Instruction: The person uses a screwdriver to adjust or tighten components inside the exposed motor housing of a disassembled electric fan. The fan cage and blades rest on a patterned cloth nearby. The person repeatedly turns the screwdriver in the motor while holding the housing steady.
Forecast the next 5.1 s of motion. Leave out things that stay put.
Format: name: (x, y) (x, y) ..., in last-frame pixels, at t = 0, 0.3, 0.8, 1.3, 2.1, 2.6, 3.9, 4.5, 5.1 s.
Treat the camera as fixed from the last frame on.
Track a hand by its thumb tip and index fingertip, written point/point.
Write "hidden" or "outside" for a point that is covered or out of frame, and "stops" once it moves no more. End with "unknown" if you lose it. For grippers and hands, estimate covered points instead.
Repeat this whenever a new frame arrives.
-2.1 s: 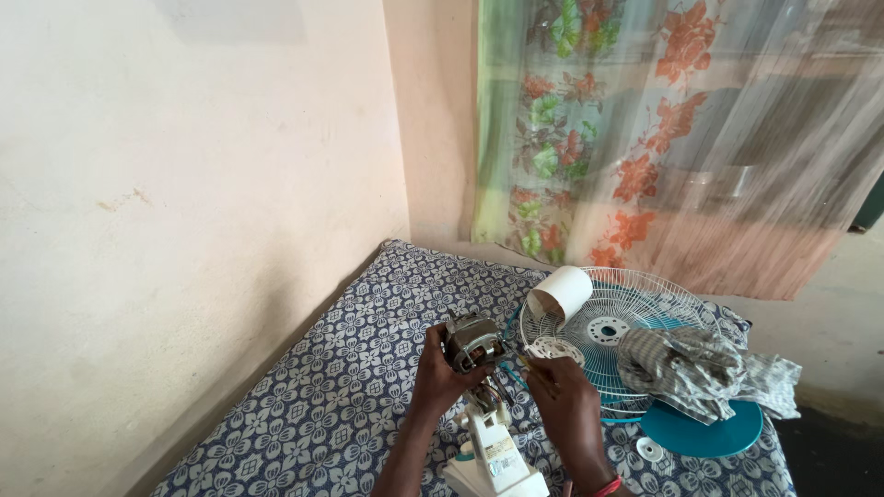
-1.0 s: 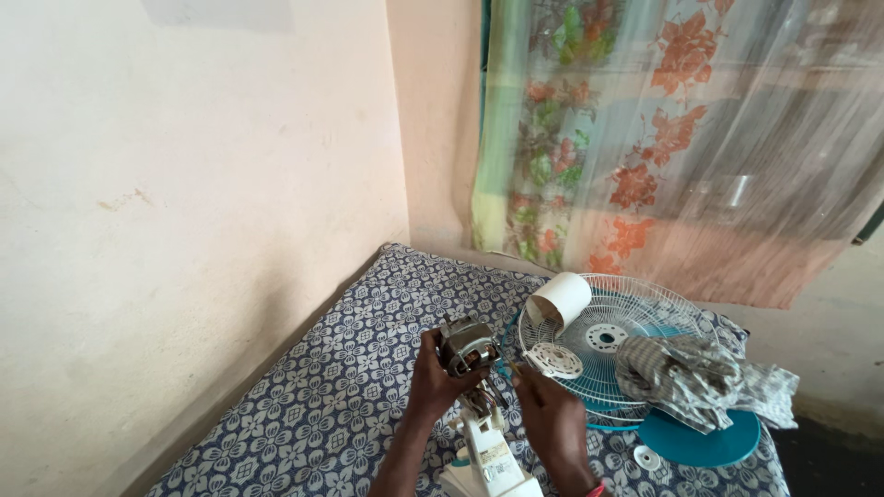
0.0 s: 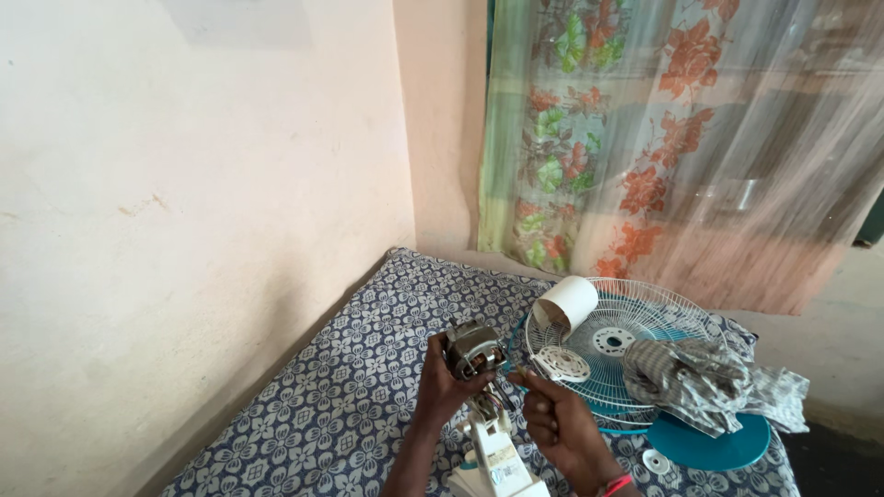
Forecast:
yellow-handled screwdriver: (515, 376) (527, 375) (523, 369) (523, 368) (536, 372) (689, 343) hidden hidden hidden
grey striped rag: (709, 385) (709, 385) (709, 385) (709, 385) (709, 385) (707, 385) (572, 483) (588, 483) (599, 479)
right hand: (534, 375)/(512, 379) (523, 389)/(527, 386) (538, 374)/(518, 379) (524, 383)/(529, 374) (528, 379)/(538, 369) (677, 355)/(691, 340) (587, 433)/(603, 445) (583, 437)/(589, 430) (529, 406)/(530, 402)

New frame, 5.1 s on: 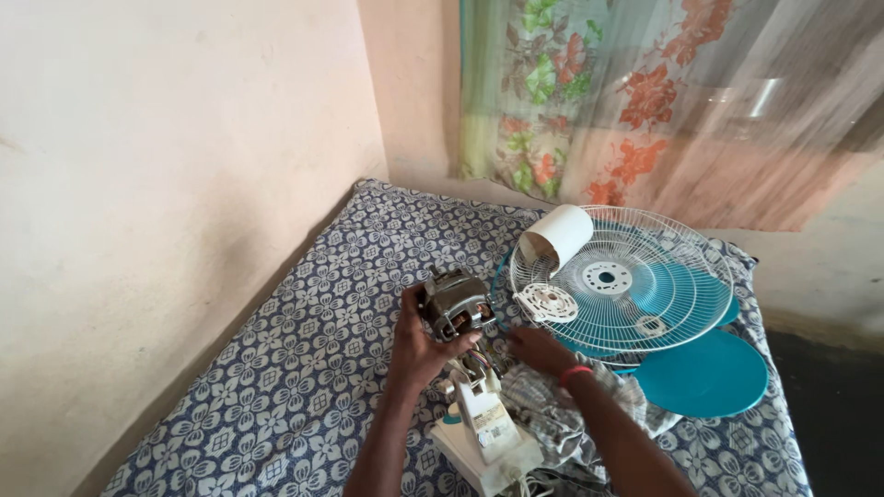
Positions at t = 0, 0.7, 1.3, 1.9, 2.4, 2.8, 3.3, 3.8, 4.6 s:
fan motor on white stand: (457, 309) (458, 310) (455, 309) (442, 308) (446, 310) (450, 310) (444, 308) (445, 310) (436, 310)
grey striped rag: (580, 411) (560, 418) (652, 392) (610, 408) (616, 429) (606, 423) (608, 425) (637, 423) (649, 414)
left hand: (476, 338)/(434, 289) (478, 340)/(436, 289) (474, 335)/(433, 289) (465, 334)/(421, 285) (469, 337)/(424, 288) (471, 339)/(430, 289) (463, 334)/(427, 291) (466, 334)/(423, 289) (454, 335)/(414, 290)
right hand: (509, 345)/(510, 340) (571, 369)/(569, 366) (633, 360)/(633, 348) (498, 364)/(505, 357) (631, 403)/(615, 372) (600, 376)/(599, 354) (577, 436)/(554, 393) (630, 415)/(610, 396) (486, 361)/(492, 359)

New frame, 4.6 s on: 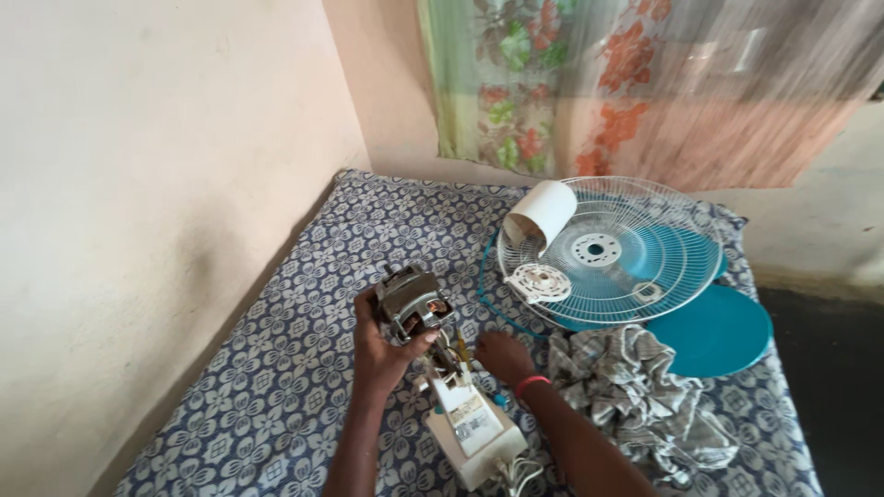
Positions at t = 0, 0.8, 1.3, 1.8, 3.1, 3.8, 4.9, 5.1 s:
yellow-handled screwdriver: (463, 352) (494, 327) (494, 328) (493, 329) (490, 324) (485, 316) stops
left hand: (431, 333)/(390, 289) (434, 331)/(394, 289) (440, 334)/(395, 291) (441, 335)/(395, 293) (451, 335)/(399, 284) (451, 332)/(398, 271) (448, 327)/(395, 276) (448, 325)/(393, 276)
right hand: (478, 353)/(484, 350) (506, 342)/(509, 327) (503, 349)/(510, 332) (502, 350)/(509, 334) (489, 340)/(493, 325) (489, 318)/(490, 325) (482, 324)/(482, 310) (488, 323)/(485, 305)

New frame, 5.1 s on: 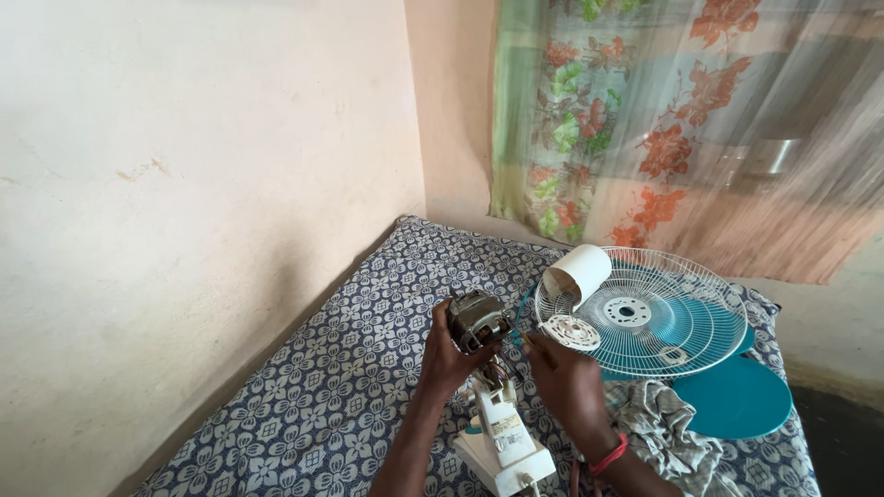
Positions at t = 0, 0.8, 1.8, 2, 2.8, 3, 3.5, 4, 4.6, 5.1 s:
right hand: (533, 349)/(531, 334) (530, 337)/(529, 337) (535, 328)/(513, 335) (523, 346)/(522, 336) (524, 347)/(526, 341) (528, 341)/(530, 330) (522, 338)/(518, 345) (526, 339)/(528, 338) (523, 345)/(527, 330) (523, 350)/(527, 340)

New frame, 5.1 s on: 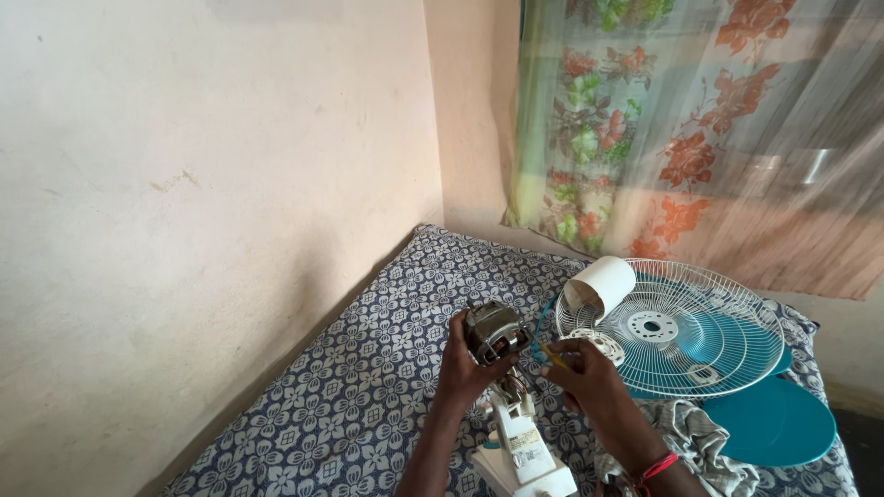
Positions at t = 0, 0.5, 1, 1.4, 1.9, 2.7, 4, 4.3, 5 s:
right hand: (546, 368)/(551, 357) (552, 360)/(549, 354) (549, 361)/(557, 349) (556, 349)/(536, 362) (548, 362)/(550, 355) (542, 358)/(546, 348) (552, 368)/(552, 355) (554, 358)/(555, 349) (553, 360)/(554, 349)

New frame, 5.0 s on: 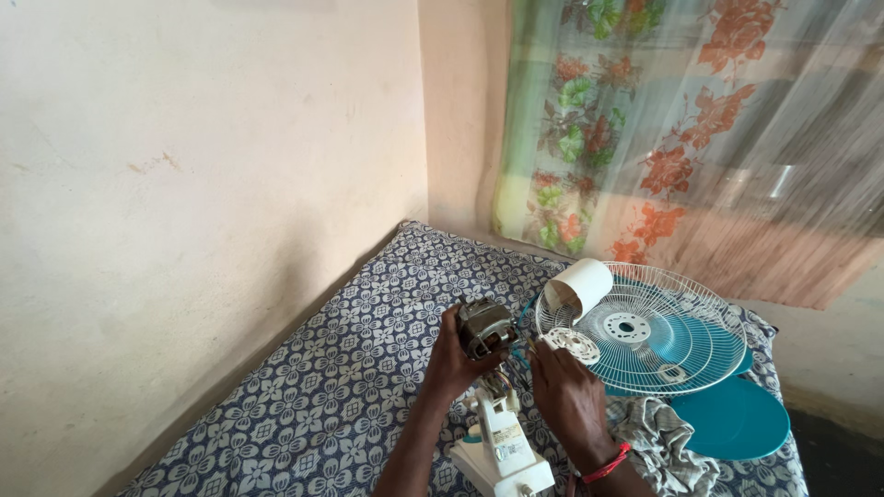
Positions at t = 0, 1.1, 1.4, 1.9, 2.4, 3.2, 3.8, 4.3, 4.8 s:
right hand: (534, 356)/(536, 345) (534, 356)/(535, 352) (535, 357)/(538, 349) (524, 358)/(528, 349) (528, 355)/(535, 343) (527, 353)/(533, 344) (525, 358)/(531, 350) (543, 336)/(521, 350) (532, 349)/(536, 338)

